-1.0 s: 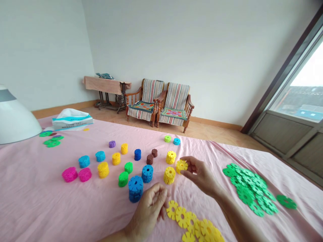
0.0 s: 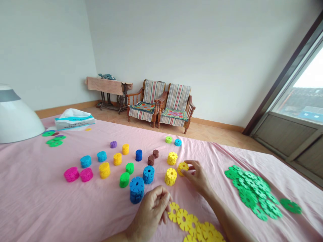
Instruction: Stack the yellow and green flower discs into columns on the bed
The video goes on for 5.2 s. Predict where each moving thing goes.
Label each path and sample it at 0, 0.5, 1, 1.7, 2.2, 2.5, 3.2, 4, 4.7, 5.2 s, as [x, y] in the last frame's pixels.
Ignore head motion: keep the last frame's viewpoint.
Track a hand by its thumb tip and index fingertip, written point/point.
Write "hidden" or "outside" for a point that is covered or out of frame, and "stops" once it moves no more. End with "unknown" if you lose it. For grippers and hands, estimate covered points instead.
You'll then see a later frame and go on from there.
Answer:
yellow flower disc: [174, 212] [173, 211] [174, 210] [165, 194] [185, 165] [186, 164] [183, 166] [185, 166] [185, 166] hidden
yellow flower disc: [184, 219] [184, 219] [184, 219] [184, 219] [184, 219] [184, 219] [184, 219] [186, 211] [168, 192] [187, 164]
left hand: [172, 192]/[169, 204] [169, 219]/[176, 209] [173, 219]/[180, 214] [163, 185]/[161, 189] [168, 188]/[168, 199] [170, 189]/[171, 201] [171, 191]/[172, 203] [188, 232]/[197, 217] [166, 184]/[164, 188] [168, 186]/[169, 192]
right hand: [183, 169]/[184, 164] [193, 162]/[192, 164] [195, 162]/[193, 163] [167, 206]/[163, 185] [183, 169]/[186, 163] [185, 165]/[189, 161] [184, 168]/[186, 163] [195, 163]/[193, 165] [171, 203]/[168, 183] [184, 169]/[186, 160]

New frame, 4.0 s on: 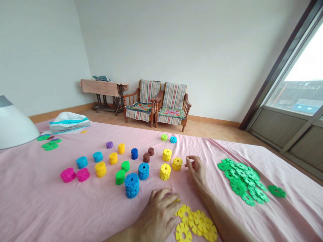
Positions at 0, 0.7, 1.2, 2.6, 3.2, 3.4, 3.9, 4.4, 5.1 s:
yellow flower disc: [177, 201] [159, 185] [178, 159] stops
left hand: [180, 221]/[189, 206] [158, 178]/[158, 183] [160, 180]/[162, 185] [164, 182]/[164, 193] stops
right hand: [187, 158]/[186, 160] [163, 195]/[160, 177] [176, 164]/[178, 155] [187, 154]/[178, 154] [188, 155]/[179, 155] [188, 155]/[179, 155] [181, 166]/[180, 155] [177, 168]/[178, 155] [178, 168]/[179, 156]

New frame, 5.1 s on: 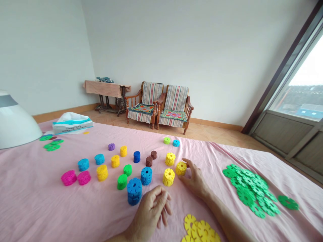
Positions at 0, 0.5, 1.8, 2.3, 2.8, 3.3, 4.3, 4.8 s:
yellow flower disc: hidden hidden hidden hidden [166, 198] [163, 193] [181, 165] [181, 164]
left hand: [169, 190]/[169, 202] [169, 191]/[169, 203] outside [195, 222]/[204, 217] [168, 185]/[167, 192] [158, 183]/[160, 175] [163, 186]/[167, 192] [166, 192]/[169, 196]
right hand: [182, 173]/[183, 160] [181, 174]/[182, 161] [196, 163]/[194, 158] [195, 164]/[192, 159] [193, 167]/[189, 164] [159, 206]/[159, 187] [180, 167]/[182, 163] [184, 164]/[185, 161]

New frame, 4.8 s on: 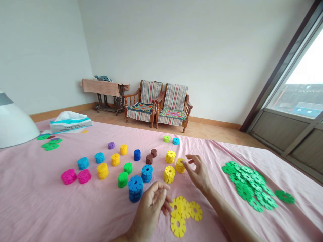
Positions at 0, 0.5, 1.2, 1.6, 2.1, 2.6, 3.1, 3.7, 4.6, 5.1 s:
yellow flower disc: hidden hidden [174, 204] [164, 189] [164, 190] [174, 167] [171, 170] stops
yellow flower disc: [178, 225] [178, 225] [178, 225] [178, 225] [178, 225] [178, 225] [178, 225] [178, 225] [164, 192] [162, 192]
left hand: [167, 189]/[170, 193] [174, 229]/[180, 219] [172, 199]/[174, 210] [162, 183]/[160, 188] [162, 184]/[160, 183] [165, 184]/[166, 193] [167, 185]/[167, 195] [173, 202]/[170, 204] [161, 183]/[161, 193] [159, 184]/[159, 182]
right hand: [184, 162]/[185, 159] [192, 160]/[190, 162] [191, 161]/[188, 163] [170, 197]/[165, 181] [165, 200]/[161, 183] [170, 172]/[172, 163] [168, 174]/[170, 167] [173, 169]/[174, 167] [173, 189]/[170, 179] [164, 203]/[161, 184]

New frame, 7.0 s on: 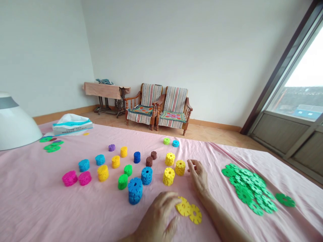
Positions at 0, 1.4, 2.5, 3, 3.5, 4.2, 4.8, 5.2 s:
yellow flower disc: [183, 206] [163, 191] [183, 161] [182, 159] [181, 163] [180, 163] [180, 165] [182, 165]
left hand: [177, 217]/[183, 205] [159, 185]/[159, 182] [169, 187]/[168, 197] [169, 188]/[167, 199] [169, 189]/[167, 200] [171, 191]/[167, 202] stops
right hand: [190, 161]/[187, 164] [164, 203]/[161, 181] [181, 164]/[185, 157] [180, 160]/[182, 156] [180, 164]/[182, 158] [178, 172]/[176, 160] [180, 170]/[177, 163] [180, 171]/[177, 158]

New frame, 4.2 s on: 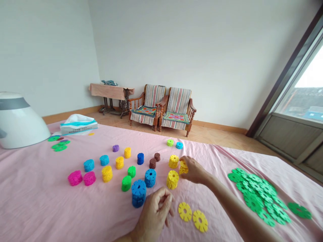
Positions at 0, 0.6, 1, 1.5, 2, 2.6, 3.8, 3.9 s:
left hand: [175, 195]/[171, 206] [176, 195]/[171, 206] [176, 195]/[171, 207] [175, 194]/[171, 206] [175, 195]/[171, 207] [175, 194]/[173, 206] [174, 198]/[173, 207] [176, 207]/[178, 209]
right hand: [182, 175]/[180, 163] [184, 173]/[180, 165] [184, 174]/[181, 160] [182, 178]/[179, 160] [181, 172]/[183, 158] [179, 169]/[182, 161] [190, 160]/[190, 160] [198, 158]/[195, 160]

